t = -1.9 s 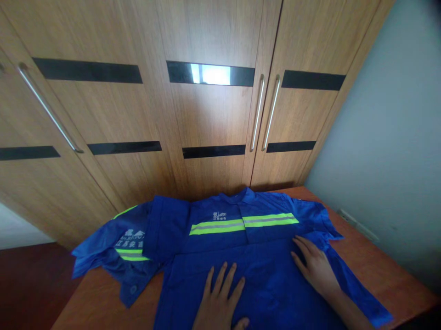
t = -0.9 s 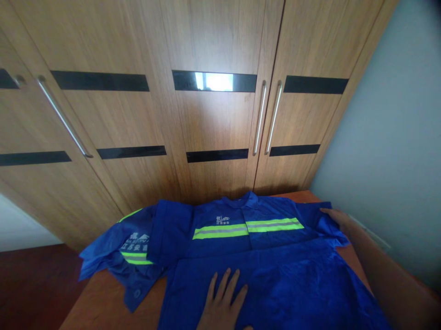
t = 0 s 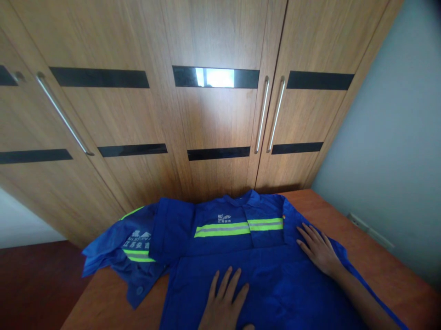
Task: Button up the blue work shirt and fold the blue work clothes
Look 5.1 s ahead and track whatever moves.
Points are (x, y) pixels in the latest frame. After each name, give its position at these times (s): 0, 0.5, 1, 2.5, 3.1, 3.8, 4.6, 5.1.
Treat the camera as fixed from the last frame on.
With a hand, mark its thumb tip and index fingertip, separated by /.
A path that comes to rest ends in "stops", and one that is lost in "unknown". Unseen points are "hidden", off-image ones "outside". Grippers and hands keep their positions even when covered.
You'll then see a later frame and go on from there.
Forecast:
bright royal blue work shirt: (258, 270) (254, 270) (259, 269) hidden (262, 266) (260, 271) (257, 266) (258, 260)
left hand: (248, 329)/(250, 287) (168, 211)/(157, 205) (208, 241)/(216, 234) (188, 294)/(196, 268) (215, 289)/(220, 262) (215, 289)/(218, 268) (222, 252)/(221, 234) (224, 203)/(222, 198)

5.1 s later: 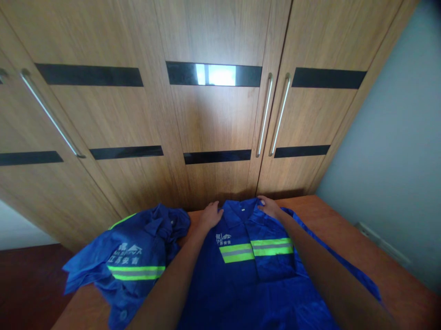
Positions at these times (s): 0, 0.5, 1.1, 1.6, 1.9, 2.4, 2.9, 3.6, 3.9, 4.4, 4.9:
bright royal blue work shirt: (259, 275) (258, 274) (257, 274) (254, 272) (264, 302) (267, 313) (267, 315) (276, 303) (275, 302) (272, 302) hidden
left hand: (223, 210)/(221, 204) (224, 207)/(221, 205) (210, 218)/(211, 215) (207, 203)/(209, 201) (187, 323)/(202, 323) outside (209, 327)/(228, 309) (238, 302)/(236, 267) (243, 302)/(238, 267) (242, 306)/(241, 270) (285, 304)/(269, 263)

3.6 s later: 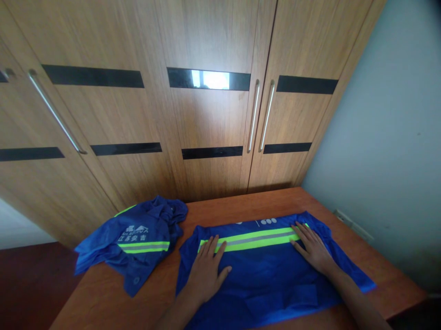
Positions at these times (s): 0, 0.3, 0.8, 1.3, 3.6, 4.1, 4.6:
bright royal blue work shirt: (262, 271) (260, 269) (258, 269) hidden (238, 276) (215, 282) (208, 281)
left hand: (230, 269)/(229, 244) (234, 268)/(231, 243) (233, 272)/(232, 245) (267, 266)/(256, 238) outside/(287, 329) unknown
right hand: (293, 243)/(292, 227) (281, 250)/(279, 231) (272, 268)/(267, 246) unknown

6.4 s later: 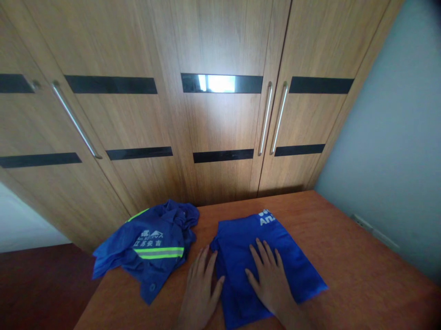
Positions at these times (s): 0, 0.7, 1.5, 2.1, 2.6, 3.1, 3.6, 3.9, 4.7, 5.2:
bright royal blue work shirt: (262, 266) (308, 226) (309, 224) stops
muted blue buttoned work shirt: (149, 246) (149, 246) (149, 246) (149, 246) (160, 245) (218, 269) (214, 275) (204, 272) (214, 274) (214, 278)
left hand: (218, 277)/(217, 253) (217, 279)/(218, 259) (217, 280)/(218, 259) (189, 254)/(192, 239) (166, 236)/(158, 228) (208, 254)/(212, 251) (185, 255)/(190, 249) (140, 264)/(141, 262) (170, 262)/(173, 258) (165, 242)/(174, 230)
right hand: (249, 270)/(250, 246) (297, 229)/(295, 217) (286, 232)/(290, 220) (257, 250)/(254, 235) (251, 253)/(251, 239) (257, 240)/(255, 232) (249, 246)/(244, 240) (283, 230)/(276, 223) (256, 237)/(253, 233) (264, 226)/(252, 222)

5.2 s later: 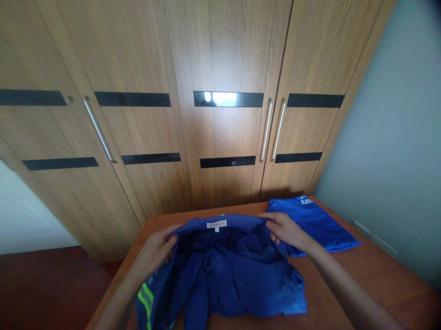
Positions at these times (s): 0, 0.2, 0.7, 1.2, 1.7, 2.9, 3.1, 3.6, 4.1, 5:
muted blue buttoned work shirt: (220, 270) (223, 251) (249, 184) (241, 249) (239, 252) (222, 253) (222, 256) (228, 256) (231, 265) (236, 265)
left hand: (179, 235)/(185, 226) (175, 201)/(180, 192) (179, 55)/(195, 50) (223, 197)/(221, 194) (175, 288)/(180, 263) (178, 255)/(173, 249) (173, 273)/(169, 270) (164, 272)/(160, 261) (157, 305)/(168, 286) (173, 289)/(183, 267)
right hand: (266, 224)/(255, 220) (274, 192)/(265, 188) (280, 70)/(274, 56) (240, 191)/(240, 187) (293, 271)/(289, 263) (271, 236)/(268, 231) (272, 258)/(270, 260) (308, 265)/(308, 253) (315, 304)/(314, 302) (325, 253)/(324, 238)

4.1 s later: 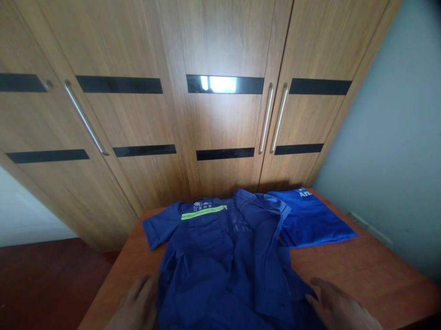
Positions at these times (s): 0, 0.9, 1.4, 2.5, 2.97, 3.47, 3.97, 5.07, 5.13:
left hand: (153, 299)/(164, 279) (168, 283)/(179, 261) outside/(237, 285) (175, 280)/(188, 258) (180, 317)/(203, 296) unknown
right hand: (311, 295)/(310, 293) (324, 247)/(323, 232) (249, 286)/(236, 275) (224, 238)/(213, 239) (238, 282)/(233, 271) (245, 280)/(242, 279) (249, 282)/(244, 279) (241, 282)/(235, 281) (241, 282)/(235, 280)

